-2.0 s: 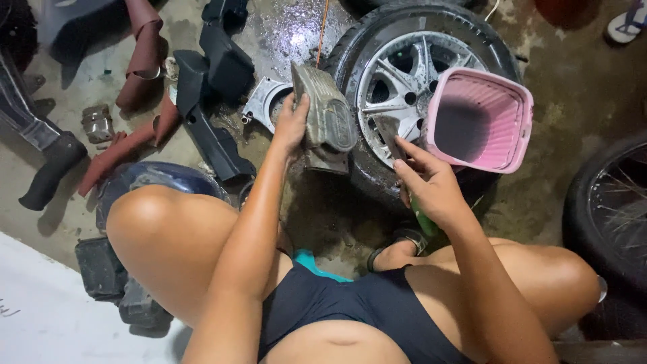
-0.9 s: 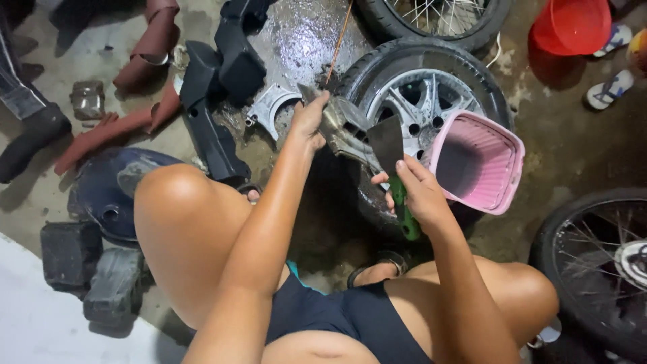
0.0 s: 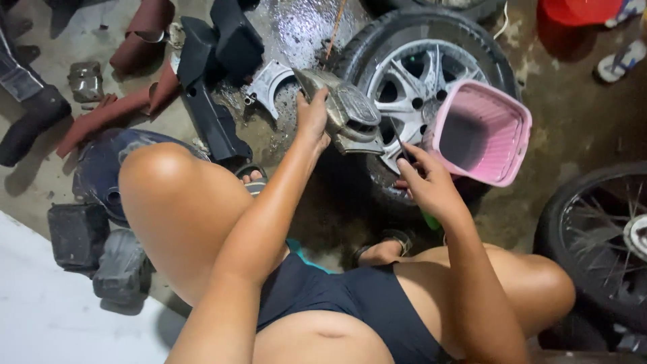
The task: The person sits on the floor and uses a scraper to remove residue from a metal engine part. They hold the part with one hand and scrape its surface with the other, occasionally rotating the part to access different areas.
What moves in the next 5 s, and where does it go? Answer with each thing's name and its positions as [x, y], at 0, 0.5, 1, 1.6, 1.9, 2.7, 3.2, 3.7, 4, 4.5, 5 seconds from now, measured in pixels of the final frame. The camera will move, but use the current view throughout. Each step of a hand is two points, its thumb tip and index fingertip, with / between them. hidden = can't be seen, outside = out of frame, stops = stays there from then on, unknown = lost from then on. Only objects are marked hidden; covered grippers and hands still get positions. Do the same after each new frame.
grimy metal engine cover: [346, 112] [345, 116] [347, 110] [377, 143] [378, 152] [377, 123] [379, 122] [391, 129] [386, 143] [382, 141] [379, 146]
green-handled scraper: [408, 164] [416, 177] [423, 177] [454, 175] [431, 163] [412, 153] [416, 149] [427, 161] [422, 176] [414, 179] [444, 208]
left hand: [320, 86]/[296, 95] [351, 112]/[309, 102] [366, 120]/[314, 90] [348, 149]/[378, 131] [358, 145]/[379, 141] [379, 53]/[371, 48] [371, 57]/[375, 55] [385, 73]/[385, 71] [391, 82]/[386, 79] [380, 84]/[383, 81] [371, 81]/[376, 84]
right hand: [401, 161]/[400, 145] [408, 181]/[410, 160] [410, 184]/[414, 159] [433, 177]/[446, 152] [404, 169]/[427, 137] [404, 160]/[412, 128] [398, 149]/[408, 131] [409, 164]/[422, 142] [407, 177]/[420, 155] [404, 181]/[414, 157] [440, 213]/[438, 184]

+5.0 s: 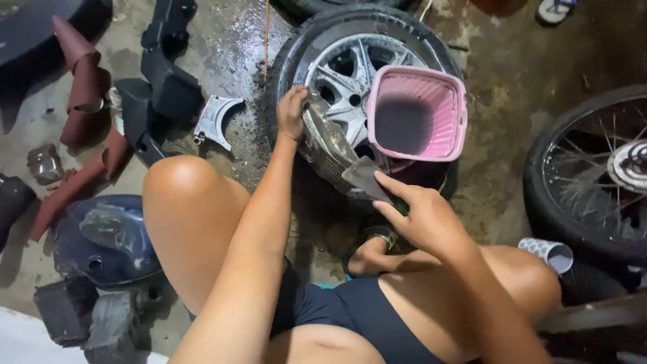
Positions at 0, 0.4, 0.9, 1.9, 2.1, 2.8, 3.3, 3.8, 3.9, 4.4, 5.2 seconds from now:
grimy metal engine cover: [330, 147] [331, 140] [329, 139] [331, 137] [331, 139] [327, 137] [326, 141] [327, 141] [330, 137] [327, 133] [328, 132]
green-handled scraper: [384, 194] [377, 181] [366, 165] [372, 164] [370, 162] [357, 154] [356, 145] [362, 173] [364, 173] [358, 164] [370, 174]
right hand: [380, 201]/[374, 172] [372, 190]/[370, 170] [359, 171]/[357, 155] [368, 167]/[366, 156] [368, 165]/[365, 154] [355, 157]/[354, 140] [351, 151]/[352, 131] [360, 179]/[361, 159] [363, 182]/[361, 162] [354, 172]/[355, 151] [367, 182]/[365, 159]

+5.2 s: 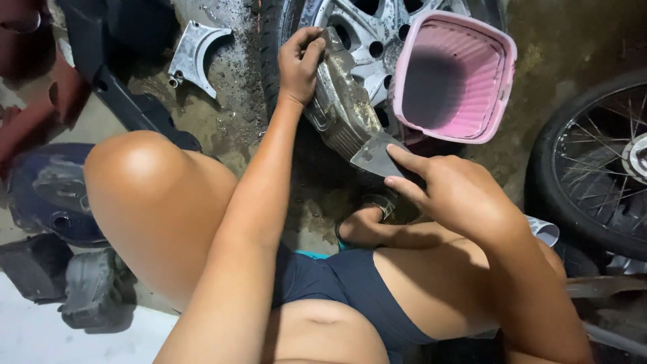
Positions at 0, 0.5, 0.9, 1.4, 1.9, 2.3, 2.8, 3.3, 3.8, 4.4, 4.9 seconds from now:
green-handled scraper: [396, 169] [402, 174] [404, 178] [396, 159] [407, 176] [407, 174] [395, 158] [397, 169] [415, 198] [415, 194] [415, 187]
right hand: [393, 182]/[391, 148] [399, 186]/[392, 152] [401, 189]/[393, 153] [395, 175]/[387, 143] [402, 187]/[394, 156] [403, 189]/[398, 158] [393, 173]/[388, 144] [396, 181]/[391, 152] [422, 225]/[413, 186] [418, 217]/[413, 177] [417, 206]/[409, 172]

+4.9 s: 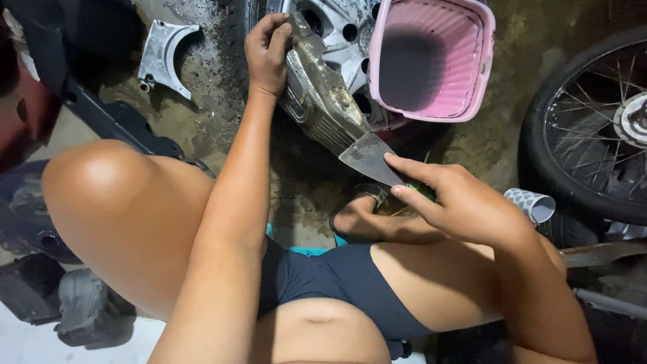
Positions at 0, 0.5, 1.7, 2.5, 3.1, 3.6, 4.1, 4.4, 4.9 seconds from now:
green-handled scraper: [394, 173] [397, 182] [398, 170] [416, 149] [404, 171] stops
right hand: [398, 193]/[388, 158] [401, 202]/[395, 163] [402, 191]/[390, 153] [418, 169]/[415, 131] [410, 191]/[398, 156] [408, 190]/[394, 156] [406, 186]/[394, 152] [410, 183]/[396, 150] [410, 186]/[396, 160]

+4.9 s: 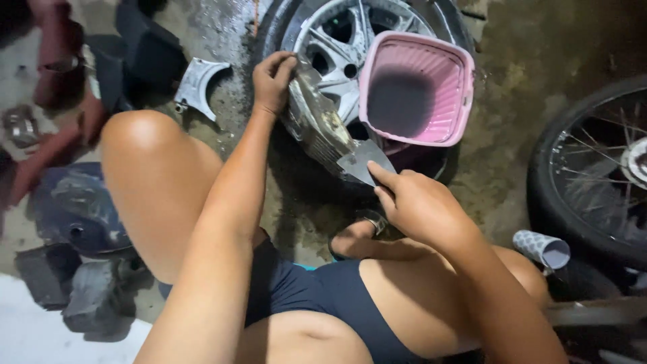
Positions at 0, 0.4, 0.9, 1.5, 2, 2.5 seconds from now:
green-handled scraper: [379, 178] [372, 183] [367, 203] [365, 190] [362, 187] [355, 183]
left hand: [292, 60]/[295, 59] [301, 56]/[303, 62] [309, 56]/[304, 59] stops
right hand: [379, 193]/[370, 172] [372, 197]/[364, 172] [366, 216]/[366, 182] [360, 201]/[360, 168] [357, 199]/[358, 165] [352, 192]/[352, 158]

